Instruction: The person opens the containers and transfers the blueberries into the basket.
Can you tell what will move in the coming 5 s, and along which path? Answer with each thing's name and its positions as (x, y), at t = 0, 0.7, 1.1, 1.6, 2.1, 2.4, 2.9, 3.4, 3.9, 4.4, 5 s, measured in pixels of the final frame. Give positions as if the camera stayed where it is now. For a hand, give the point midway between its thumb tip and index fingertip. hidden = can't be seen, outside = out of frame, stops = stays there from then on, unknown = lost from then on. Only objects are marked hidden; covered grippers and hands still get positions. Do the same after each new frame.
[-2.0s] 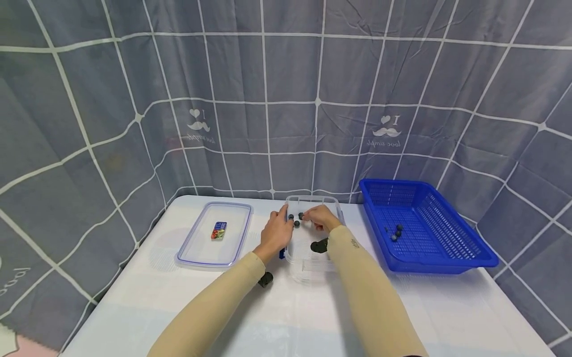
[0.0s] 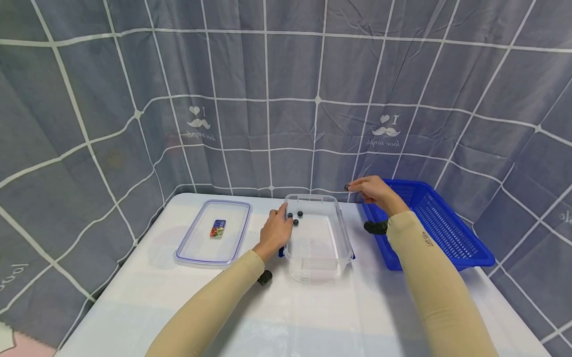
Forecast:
dark blueberry: (347, 186) (380, 198) (388, 210) (392, 219) (389, 229) stops
right hand: (346, 187) (379, 200) (388, 212) (398, 219) (381, 207) (368, 196) (345, 192) (322, 196) (305, 201) (298, 208) (294, 215)

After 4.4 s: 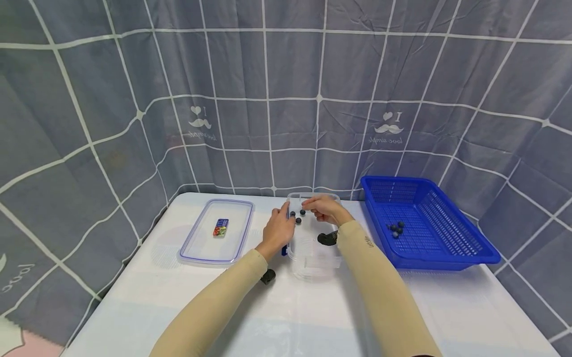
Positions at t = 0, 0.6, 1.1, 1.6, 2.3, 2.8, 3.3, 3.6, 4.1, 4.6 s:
dark blueberry: (299, 220) (299, 220) (299, 220) (299, 220) (298, 221) (299, 220) (298, 215) (300, 208) (309, 198) (326, 189)
right hand: (300, 207) (296, 214) (296, 217) (296, 220) (296, 221) (296, 220) (296, 215) (298, 208) (307, 197) (325, 188)

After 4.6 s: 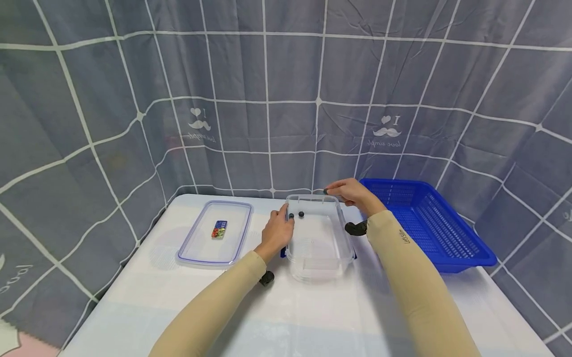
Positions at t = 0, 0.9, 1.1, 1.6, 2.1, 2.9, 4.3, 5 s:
dark blueberry: (325, 190) (372, 194) (380, 198) (394, 211) (402, 225) stops
right hand: (324, 190) (371, 194) (379, 199) (397, 216) (410, 224) (383, 203) (314, 199) (301, 206)

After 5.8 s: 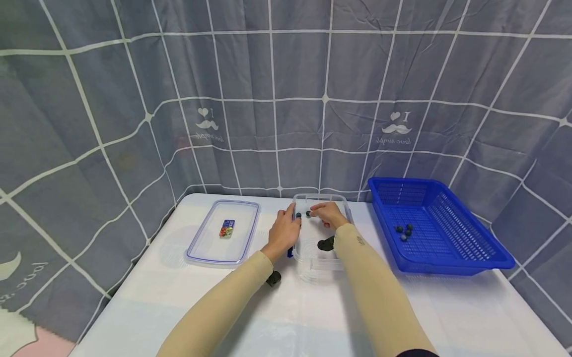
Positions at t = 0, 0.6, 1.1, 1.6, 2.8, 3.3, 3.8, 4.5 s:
dark blueberry: (308, 213) (307, 214) (306, 216) (306, 216) (314, 197) (334, 192) (362, 194) (394, 208)
right hand: (307, 212) (304, 214) (304, 215) (304, 216) (312, 197) (334, 193) (362, 195) (393, 207)

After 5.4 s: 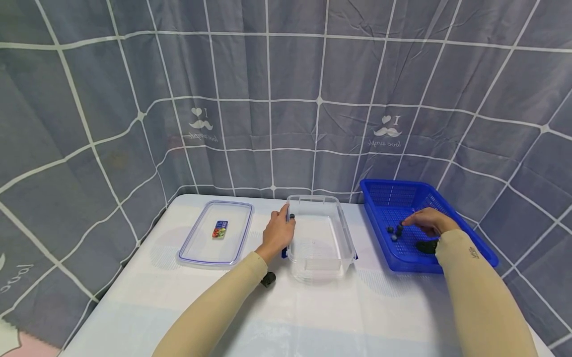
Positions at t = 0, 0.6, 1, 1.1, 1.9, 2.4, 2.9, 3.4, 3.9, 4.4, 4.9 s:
right hand: (408, 224) (384, 209) (363, 196) (357, 195) (316, 201) (301, 207) (296, 215) (293, 223) stops

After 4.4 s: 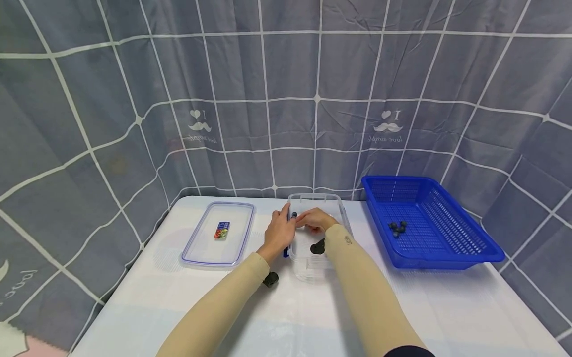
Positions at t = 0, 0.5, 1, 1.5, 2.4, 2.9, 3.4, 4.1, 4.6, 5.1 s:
dark blueberry: hidden hidden hidden (297, 217) (317, 197) (340, 190) (365, 193) (394, 203) (400, 223) (400, 223)
right hand: (292, 224) (293, 224) (293, 224) (295, 217) (315, 195) (339, 189) (365, 193) (394, 205) (400, 213) (386, 204)

